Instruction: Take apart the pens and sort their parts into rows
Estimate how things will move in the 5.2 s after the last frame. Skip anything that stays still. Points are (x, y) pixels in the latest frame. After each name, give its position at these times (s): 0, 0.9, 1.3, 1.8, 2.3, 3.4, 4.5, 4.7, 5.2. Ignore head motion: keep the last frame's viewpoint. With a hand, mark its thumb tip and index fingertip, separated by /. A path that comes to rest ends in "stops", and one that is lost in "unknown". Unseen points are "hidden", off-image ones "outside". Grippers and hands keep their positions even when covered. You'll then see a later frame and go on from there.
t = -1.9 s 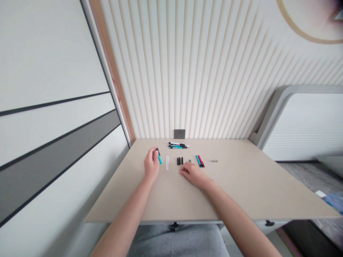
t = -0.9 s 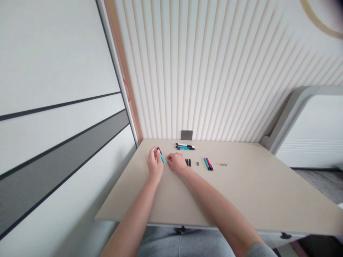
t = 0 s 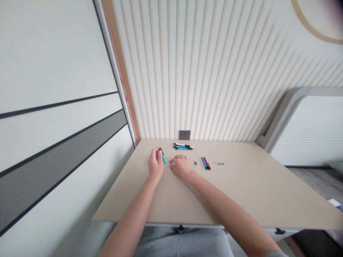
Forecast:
teal pen barrel with black clicker: (163, 157) (199, 154) (213, 163) (216, 163) (214, 163) (214, 163) (212, 161) stops
left hand: (160, 152)/(160, 148) (176, 162)/(178, 161) (179, 172)/(179, 170) (177, 173)/(177, 169) (176, 171)/(177, 170) (177, 170)/(178, 169) (179, 170)/(180, 167) (181, 171)/(184, 166) (182, 172)/(186, 167)
right hand: (172, 165)/(171, 164) (199, 154)/(197, 153) (216, 167)/(211, 164) (213, 170)/(210, 167) (213, 170)/(210, 167) (213, 169)/(209, 167) (208, 168)/(202, 164) (193, 167)/(189, 163) (188, 165)/(186, 165)

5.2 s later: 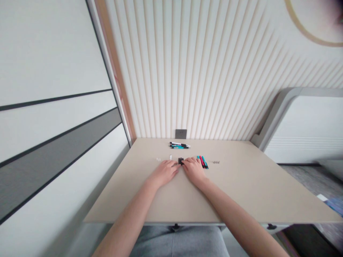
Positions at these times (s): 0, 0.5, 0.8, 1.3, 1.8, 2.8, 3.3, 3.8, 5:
teal click pen (barrel): (178, 147) (178, 147) (178, 147) (178, 147) (178, 144) (182, 163) stops
left hand: (177, 171)/(182, 167) (176, 171)/(181, 167) (177, 171)/(181, 166) (177, 171)/(181, 166) (174, 167)/(179, 163) (174, 163)/(175, 163) stops
right hand: (184, 165)/(182, 164) (185, 162)/(182, 160) (188, 147)/(186, 146) (187, 147)/(186, 147) (187, 145)/(185, 145) (196, 162)/(192, 164) (197, 162)/(195, 169) (197, 162)/(193, 167) (197, 162)/(195, 165)

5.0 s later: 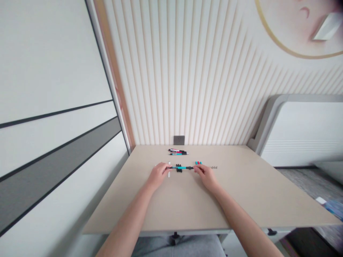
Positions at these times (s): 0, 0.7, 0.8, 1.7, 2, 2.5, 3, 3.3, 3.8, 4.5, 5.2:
black pen grip section: (190, 168) (190, 167) (190, 167) (196, 165) (200, 163) (204, 164) (200, 164) (193, 165) (190, 168) (184, 174) (184, 174)
left hand: (170, 169)/(171, 168) (171, 169)/(172, 168) (170, 169)/(172, 168) (171, 169)/(173, 169) (171, 169)/(172, 168) (171, 169)/(172, 169) (170, 167)/(171, 166) (170, 168)/(171, 166) (170, 168)/(172, 166) (181, 175)/(182, 174) (181, 175)/(181, 174)
right hand: (195, 167)/(194, 171) (195, 168)/(192, 167) (194, 169)/(192, 165) (200, 162)/(198, 163) (203, 161)/(202, 160) (208, 161)/(207, 160) (202, 162)/(202, 163) (197, 166)/(197, 164) (194, 169)/(194, 169) (187, 175)/(188, 174) (189, 174)/(188, 176)

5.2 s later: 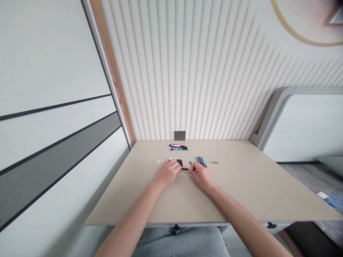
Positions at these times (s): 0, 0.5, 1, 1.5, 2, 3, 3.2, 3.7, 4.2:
teal click pen (barrel): hidden hidden hidden hidden hidden (181, 166) (179, 165) (174, 156) (180, 164)
black pen grip section: (185, 169) (184, 170) (184, 168) (184, 169) (184, 170) (193, 165) (195, 164) (194, 169) (191, 172)
white ink refill: hidden hidden hidden hidden hidden hidden (189, 164) (185, 168) (182, 174)
silver pen tip cone: (189, 170) (189, 170) (210, 152) (220, 162) stops
left hand: (182, 170)/(182, 169) (182, 169)/(181, 169) (180, 170)/(180, 169) (180, 170)/(180, 170) (181, 171)/(181, 171) (174, 169)/(175, 166) (173, 166)/(173, 165) (168, 159)/(169, 158) (174, 167)/(174, 165)
right hand: (190, 170)/(189, 171) (190, 169)/(187, 170) (213, 155)/(209, 153) (221, 164)/(220, 164) (221, 161)/(219, 156) (195, 167)/(191, 166) (196, 166)/(192, 165) (196, 170)/(191, 168) (191, 176)/(188, 171)

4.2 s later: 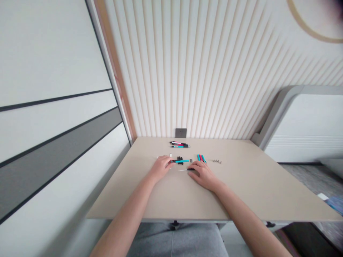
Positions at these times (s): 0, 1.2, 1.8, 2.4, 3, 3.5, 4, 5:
teal click pen (barrel): (181, 161) (186, 164) (199, 155) (198, 155) (197, 156) (199, 155) (206, 155) (206, 161)
left hand: (175, 163)/(175, 162) (180, 167)/(183, 164) (188, 172)/(195, 171) (169, 157)/(172, 155) (152, 157)/(154, 157) (154, 159)/(158, 160) (157, 158)/(157, 159) (170, 160)/(172, 159)
right hand: (191, 173)/(188, 168) (190, 169)/(188, 163) (199, 160)/(201, 150) (199, 161)/(197, 154) (199, 162)/(196, 155) (200, 160)/(198, 154) (204, 156)/(208, 148) (210, 163)/(206, 162)

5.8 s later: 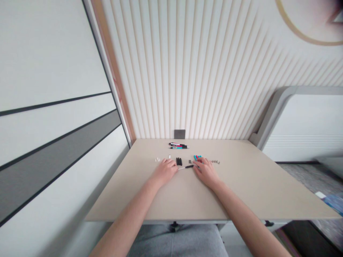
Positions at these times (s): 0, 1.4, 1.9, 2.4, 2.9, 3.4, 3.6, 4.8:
white ink refill: (182, 168) (181, 166) (182, 164) (168, 160) stops
left hand: (178, 169)/(177, 171) (176, 167)/(176, 169) (175, 166)/(174, 169) (168, 163)/(166, 167) (170, 164)/(167, 166) stops

